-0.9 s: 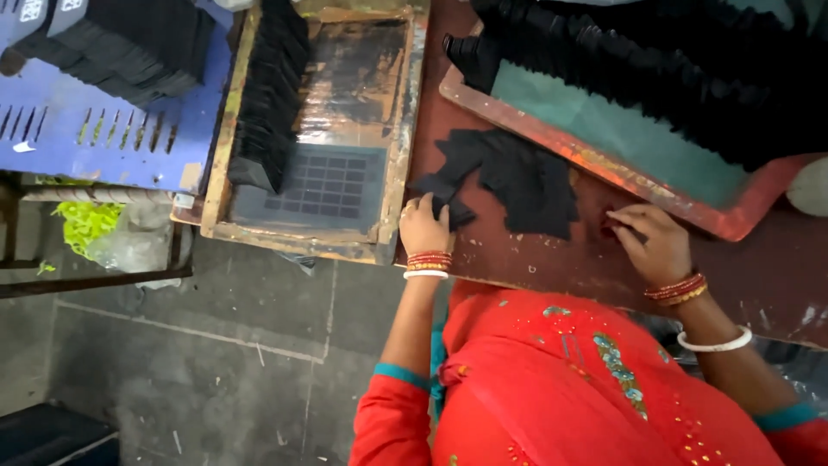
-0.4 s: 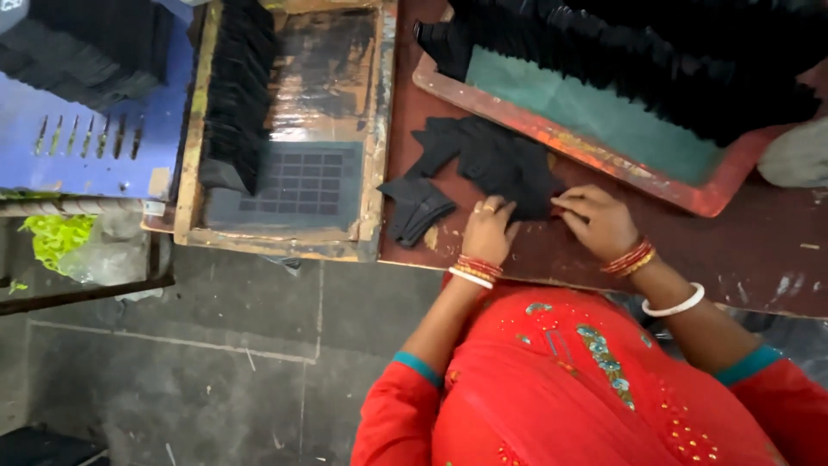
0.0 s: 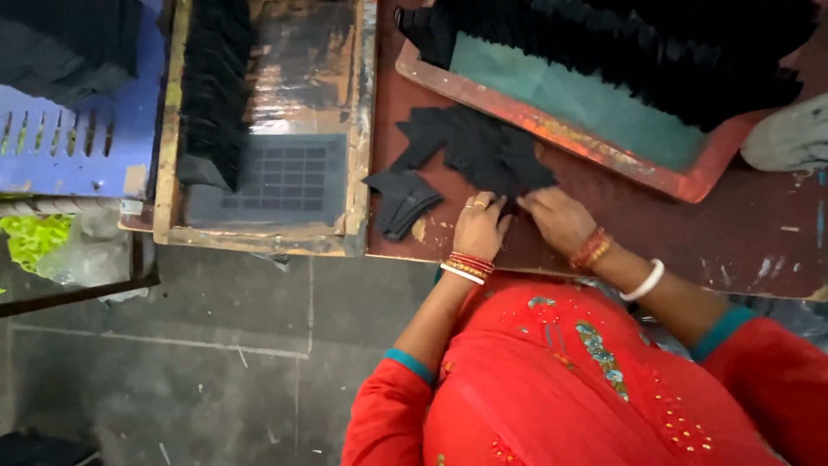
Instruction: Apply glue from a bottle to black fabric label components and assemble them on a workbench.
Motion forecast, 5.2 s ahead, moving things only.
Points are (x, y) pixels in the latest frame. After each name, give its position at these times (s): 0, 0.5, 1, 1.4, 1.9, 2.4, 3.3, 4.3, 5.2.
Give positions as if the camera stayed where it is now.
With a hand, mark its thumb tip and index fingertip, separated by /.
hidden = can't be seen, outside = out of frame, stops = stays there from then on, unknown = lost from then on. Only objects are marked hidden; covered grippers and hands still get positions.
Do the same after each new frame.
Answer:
white plastic glue bottle: (789, 137) (789, 137) (789, 137) (789, 137) (789, 137) (789, 137) (789, 137) (789, 137) (790, 101)
small dark red glue applicator: (520, 205) (556, 208) (539, 202) (556, 196) (524, 188) (540, 188) (552, 201) (598, 207) outside
black fabric label piece: (498, 183) (407, 191) (402, 189) hidden hidden hidden hidden hidden hidden
black fabric label piece: hidden (514, 188) (515, 176) (404, 184) (403, 191) hidden hidden hidden hidden
black fabric label piece: hidden hidden hidden (512, 182) (506, 172) (410, 196) hidden hidden hidden
left hand: (507, 217)/(503, 197) (476, 218)/(451, 198) (512, 206)/(497, 191) (473, 207)/(447, 187) (514, 202)/(501, 188) (493, 219)/(472, 197) (425, 156)/(399, 155) (502, 173)/(485, 154) (824, 145)/outside
right hand: (532, 214)/(522, 204) (567, 213)/(555, 202) (551, 210)/(537, 202) (570, 197)/(558, 188) (533, 199)/(525, 188) (550, 192)/(545, 180) (561, 210)/(556, 197) (603, 219)/(602, 205) outside

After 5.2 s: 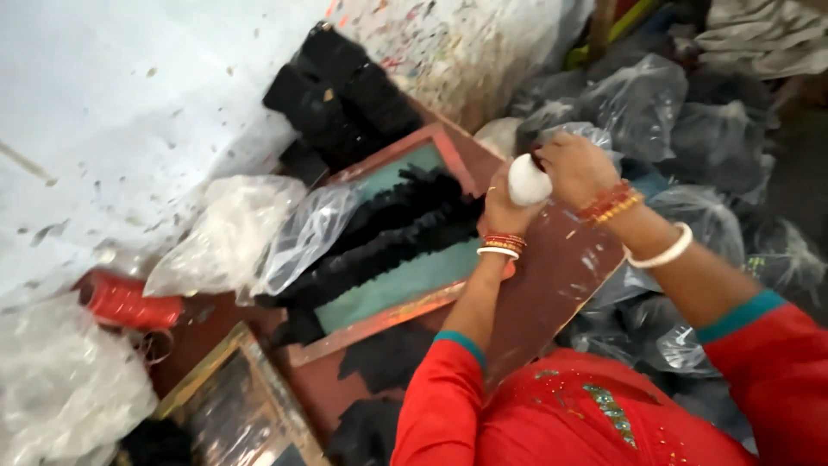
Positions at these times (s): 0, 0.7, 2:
white plastic glue bottle: (525, 181) (572, 178) (555, 177)
small dark red glue applicator: (538, 160) (616, 140) (507, 330)
left hand: (549, 195)/(513, 159) (600, 185)/(576, 147) (485, 349)/(468, 341)
right hand: (544, 164)/(541, 159) (627, 144)/(626, 132) (520, 326)/(508, 326)

